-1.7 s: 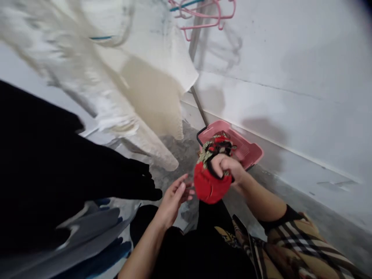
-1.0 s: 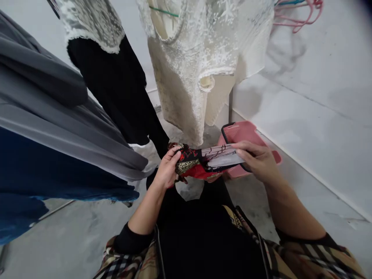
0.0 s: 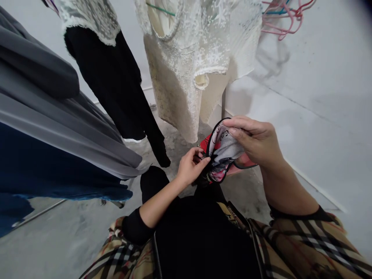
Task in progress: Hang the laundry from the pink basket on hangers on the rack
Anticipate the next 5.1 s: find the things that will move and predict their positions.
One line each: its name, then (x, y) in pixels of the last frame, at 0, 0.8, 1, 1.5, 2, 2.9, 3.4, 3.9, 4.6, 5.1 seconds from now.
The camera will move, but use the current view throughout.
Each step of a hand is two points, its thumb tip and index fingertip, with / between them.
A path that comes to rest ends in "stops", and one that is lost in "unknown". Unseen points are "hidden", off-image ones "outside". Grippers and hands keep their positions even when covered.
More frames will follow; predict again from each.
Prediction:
red patterned top: (219, 155) (207, 158) (200, 158) (197, 161) (210, 167) (200, 167) (201, 165) (195, 169) (199, 170) (196, 177)
left hand: (210, 159)/(204, 152) (175, 143)/(182, 141) (163, 135)/(172, 134) (170, 154)/(181, 147) (177, 184)/(191, 178) (169, 146)/(167, 147) (170, 149)/(166, 144) (162, 144)/(161, 139) (168, 151)/(165, 150) (195, 162)/(196, 155)
right hand: (229, 131)/(222, 124) (237, 135)/(227, 128) (234, 142)/(223, 132) (234, 145)/(231, 147) (230, 142)/(227, 136) (232, 165)/(233, 168) (227, 150)/(220, 148) (229, 174)/(231, 179) (235, 160)/(238, 167) (202, 169)/(194, 156)

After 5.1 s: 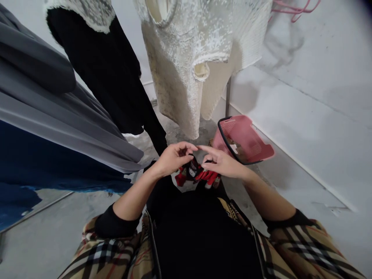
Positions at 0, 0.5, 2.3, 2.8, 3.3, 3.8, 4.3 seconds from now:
red patterned top: (196, 173) (196, 169) (171, 134) (173, 139) (190, 137) (205, 155) (206, 150)
pale thin wire hanger: hidden hidden outside outside (254, 158) (227, 147) (230, 133)
left hand: (195, 158)/(196, 151) (199, 158)/(197, 162) (170, 115)/(172, 134) (175, 109)/(179, 111) (191, 120)/(191, 115) (198, 134)/(200, 130) (197, 129)/(202, 124)
right hand: (203, 165)/(195, 151) (194, 147)/(192, 150) outside (337, 47)/(319, 55) (262, 161)/(250, 165) (235, 146)/(225, 154) (238, 146)/(241, 143)

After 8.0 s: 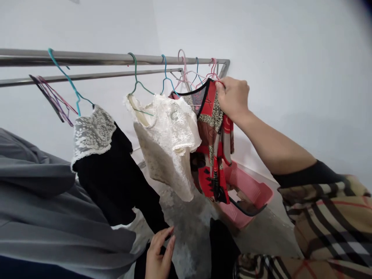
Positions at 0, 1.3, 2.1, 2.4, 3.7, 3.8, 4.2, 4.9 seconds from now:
red patterned top: (212, 136) (212, 115) stops
white top with blue trim: hidden hidden hidden (237, 174) (202, 254) (201, 255) (199, 250) (227, 247)
left hand: (174, 238)/(173, 230) (193, 218)/(190, 216) (192, 214)/(189, 214) (201, 216)/(196, 217) (185, 233)/(193, 234) (184, 234)/(193, 232) (178, 245)/(185, 235) (199, 229)/(193, 218)

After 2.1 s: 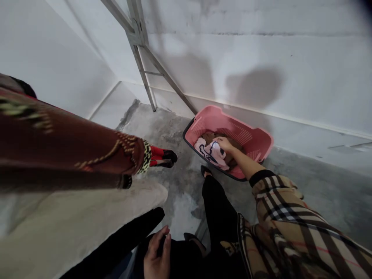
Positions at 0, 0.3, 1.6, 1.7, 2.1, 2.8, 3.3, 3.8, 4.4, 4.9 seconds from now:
white top with blue trim: hidden (224, 154) outside outside outside hidden outside hidden hidden hidden
cream lace top on green hanger: (76, 225) (76, 225) (76, 225) (76, 225) (76, 225) (76, 225) (76, 225) (76, 225) outside hidden
black lace-collared top on teal hanger: (119, 246) (119, 246) (119, 246) (119, 246) (119, 246) (119, 246) (119, 246) (119, 246) (119, 246) outside
left hand: (168, 238)/(166, 230) (178, 250)/(175, 236) outside outside outside outside outside unknown

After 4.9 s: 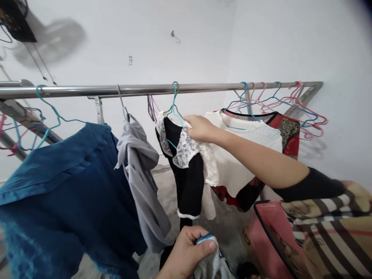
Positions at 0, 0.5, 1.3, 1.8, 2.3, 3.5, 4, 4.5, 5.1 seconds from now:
red patterned top: (283, 138) (283, 138) (283, 138) (249, 153) (237, 150) (256, 165) stops
pale thin wire hanger: (251, 103) (251, 103) (251, 103) (249, 100) (215, 102) (240, 115) hidden hidden hidden
white top with blue trim: (210, 260) (212, 266) (221, 268) (225, 261) (229, 257) (235, 246) (240, 249) (239, 256) (235, 253)
pink hanger: (262, 102) (262, 102) (262, 102) (262, 102) (262, 102) hidden outside outside outside
cream lace top on green hanger: (206, 163) (197, 158) (193, 156) stops
black lace-collared top on teal hanger: (185, 167) (171, 177) (170, 170) stops
white knit top on blue hanger: (241, 155) (241, 155) (228, 150) (220, 157) stops
left hand: (217, 243)/(213, 252) (213, 247)/(210, 256) (220, 244)/(217, 252) (221, 240)/(216, 250) (226, 236)/(222, 247) (230, 216)/(230, 212) (234, 221)/(231, 217) (231, 223)/(229, 220) outside
right hand: (191, 131)/(183, 125) (189, 129)/(182, 126) (229, 127)/(228, 128) (267, 116)/(270, 109) (231, 115)/(228, 122) unknown

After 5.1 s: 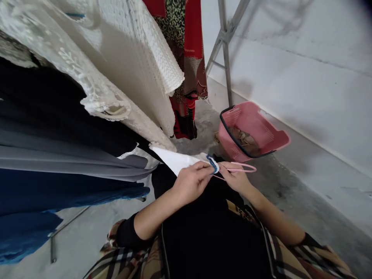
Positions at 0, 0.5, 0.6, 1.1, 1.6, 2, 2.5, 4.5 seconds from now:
white top with blue trim: (185, 163) (199, 172) (199, 170) (197, 172) (201, 164) (200, 166) (198, 168) outside
pink hanger: (224, 169) (237, 158) (236, 154) (254, 158) (200, 149) (196, 158) (193, 149) hidden
left hand: (209, 174)/(217, 170) (193, 162)/(199, 155) (189, 161)/(195, 153) (189, 168)/(200, 158) (165, 162)/(169, 156) (158, 170)/(162, 166) (157, 164)/(158, 158) (180, 163)/(181, 158)
right hand: (218, 166)/(214, 174) (228, 158)/(225, 156) (234, 156)/(233, 152) (212, 152)/(210, 150) (238, 150)/(233, 148) (249, 138)/(242, 139) (247, 162)/(242, 163) unknown

